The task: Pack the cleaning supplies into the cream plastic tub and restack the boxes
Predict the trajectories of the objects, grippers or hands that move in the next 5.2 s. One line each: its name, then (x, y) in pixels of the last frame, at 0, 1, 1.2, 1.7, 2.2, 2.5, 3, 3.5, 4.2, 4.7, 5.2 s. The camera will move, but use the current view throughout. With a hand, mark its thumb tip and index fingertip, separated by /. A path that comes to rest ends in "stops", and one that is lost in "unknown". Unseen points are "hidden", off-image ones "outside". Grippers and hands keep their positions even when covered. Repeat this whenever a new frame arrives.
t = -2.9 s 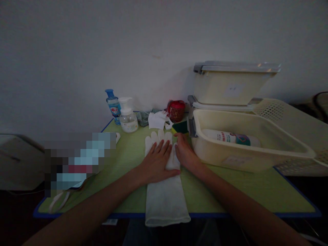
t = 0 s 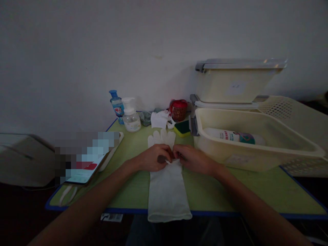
white rubber gloves: (167, 175) (165, 175) (165, 175) (164, 191) (166, 208) (166, 210) (161, 184) (165, 157) (165, 160) stops
left hand: (168, 162)/(172, 165) (168, 166)/(176, 158) (168, 169)/(177, 158) (166, 188)/(178, 173) (167, 207)/(182, 182) (168, 210)/(184, 186) unknown
right hand: (182, 158)/(179, 160) (175, 218)/(166, 204) (175, 217)/(166, 206) outside/(162, 239) outside outside (167, 211)/(161, 200) (167, 134)/(162, 136) (168, 143)/(162, 132) (182, 166)/(184, 155) (185, 170)/(187, 156)

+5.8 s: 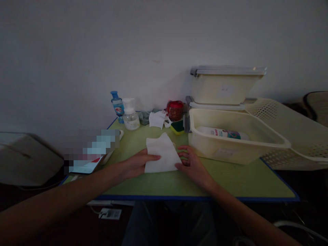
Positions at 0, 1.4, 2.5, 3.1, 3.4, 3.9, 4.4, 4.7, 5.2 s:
white rubber gloves: (162, 154) (162, 156) (163, 154) (162, 154) (162, 153) (156, 144) (153, 168) (157, 156) (158, 151)
left hand: (163, 157)/(165, 151) (160, 164)/(163, 150) (154, 170)/(164, 163) (155, 176)/(166, 165) (156, 169)/(162, 162) (148, 130)/(151, 132) (147, 145)/(148, 145) (152, 145)/(152, 145) (150, 136)/(146, 128)
right hand: (176, 164)/(178, 149) (175, 169)/(172, 152) (175, 165)/(172, 155) (173, 172)/(173, 172) (175, 168)/(174, 168) (177, 127)/(174, 128) (172, 137)/(166, 137) (169, 141)/(164, 141) (168, 135)/(164, 134)

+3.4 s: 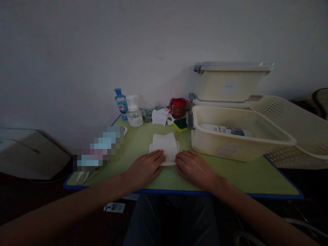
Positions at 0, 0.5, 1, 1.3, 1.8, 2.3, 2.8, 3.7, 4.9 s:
white rubber gloves: (165, 149) (160, 140) (157, 162) (160, 152) (160, 148) stops
left hand: (159, 165)/(165, 158) (152, 126)/(155, 128) (151, 141)/(152, 141) (155, 142)/(155, 142) (153, 133)/(149, 125) (161, 154)/(164, 153) (166, 162)/(166, 163) (165, 161)/(169, 162) (165, 161)/(169, 161)
right hand: (178, 164)/(177, 164) (180, 123)/(177, 124) (175, 133)/(169, 133) (171, 137)/(167, 138) (171, 132)/(167, 131) (175, 140)/(170, 138) (173, 143)/(169, 137) (170, 148)/(169, 142) (172, 149)/(168, 143)

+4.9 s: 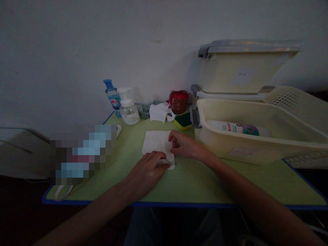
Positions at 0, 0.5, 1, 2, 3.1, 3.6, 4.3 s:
left hand: (166, 167)/(170, 165) (165, 167)/(171, 166) (165, 167)/(172, 166) (143, 139)/(142, 134) (140, 141)/(140, 131) (143, 137)/(145, 139) (150, 134)/(150, 135)
right hand: (173, 150)/(169, 143) (168, 135)/(159, 133) (157, 149)/(157, 137) (157, 151)/(156, 137) (153, 160)/(150, 143) unknown

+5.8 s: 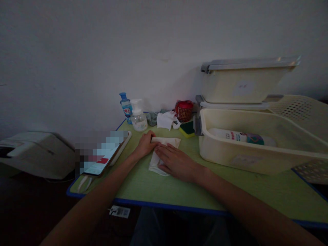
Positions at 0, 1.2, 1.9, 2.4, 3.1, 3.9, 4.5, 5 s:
white rubber gloves: (163, 155) (165, 151) (164, 162) (164, 153) (163, 157) (166, 163) stops
left hand: (157, 142)/(156, 138) (160, 139)/(157, 136) (153, 156)/(156, 160) (157, 145)/(158, 144) (158, 147)/(159, 145) (155, 166)/(158, 172) (156, 172)/(161, 172) (155, 168)/(161, 166)
right hand: (158, 167)/(154, 151) (156, 183)/(151, 160) (157, 192)/(150, 162) (156, 192)/(151, 161) (174, 207)/(164, 167) (169, 212)/(159, 178) (177, 177)/(172, 174) (177, 168)/(174, 168)

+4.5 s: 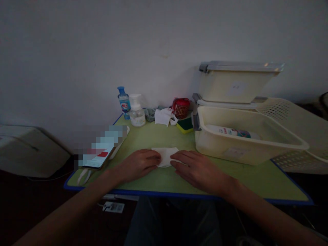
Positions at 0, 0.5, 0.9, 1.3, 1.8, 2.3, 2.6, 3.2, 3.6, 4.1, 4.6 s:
left hand: (156, 164)/(160, 164) (156, 160)/(161, 159) (154, 164)/(159, 161) (158, 163)/(158, 159) (157, 143)/(160, 142) (160, 150)/(164, 144) (178, 169)/(175, 149) (179, 174)/(179, 152) (180, 174)/(180, 153) (173, 156)/(172, 145) (172, 153)/(170, 152)
right hand: (178, 168)/(172, 165) (176, 161)/(174, 161) (176, 166)/(172, 165) (175, 157)/(171, 159) (180, 146)/(175, 150) (173, 155)/(174, 150) (173, 151)/(175, 149) (179, 149)/(178, 145) (177, 148)/(177, 146) (177, 147)/(177, 147) (175, 142)/(178, 137)

